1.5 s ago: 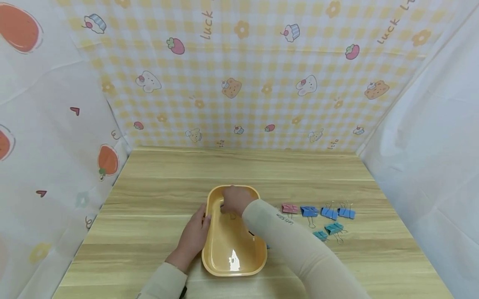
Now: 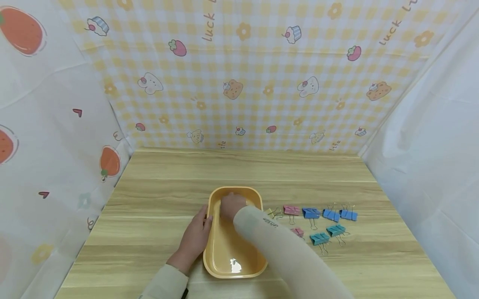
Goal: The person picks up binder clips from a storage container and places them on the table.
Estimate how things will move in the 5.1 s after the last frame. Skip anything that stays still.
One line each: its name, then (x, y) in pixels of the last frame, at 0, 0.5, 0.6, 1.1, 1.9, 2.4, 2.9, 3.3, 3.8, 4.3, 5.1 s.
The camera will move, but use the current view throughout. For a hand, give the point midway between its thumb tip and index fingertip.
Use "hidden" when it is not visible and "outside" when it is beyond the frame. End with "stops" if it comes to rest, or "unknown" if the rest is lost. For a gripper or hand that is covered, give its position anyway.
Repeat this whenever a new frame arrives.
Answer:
blue binder clip: hidden hidden hidden hidden hidden hidden (223, 208) (227, 207) (233, 204) (242, 200) (259, 196)
right hand: (222, 208) (223, 208) (223, 207) (222, 206) (221, 209) (221, 210) (222, 212) (224, 212) (227, 209) (235, 204) (252, 199)

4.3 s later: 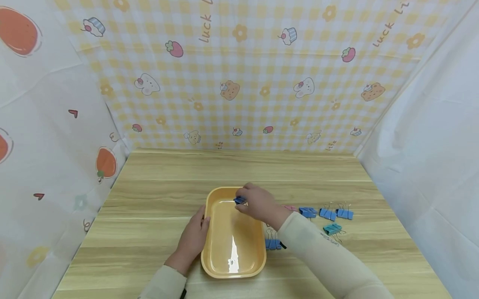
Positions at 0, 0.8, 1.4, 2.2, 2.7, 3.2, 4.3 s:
blue binder clip: (239, 200) (256, 196) (271, 195) (298, 196) (314, 199) (327, 202) (341, 211)
right hand: (233, 204) (250, 199) (265, 198) (292, 198) (308, 200) (321, 204) (336, 214)

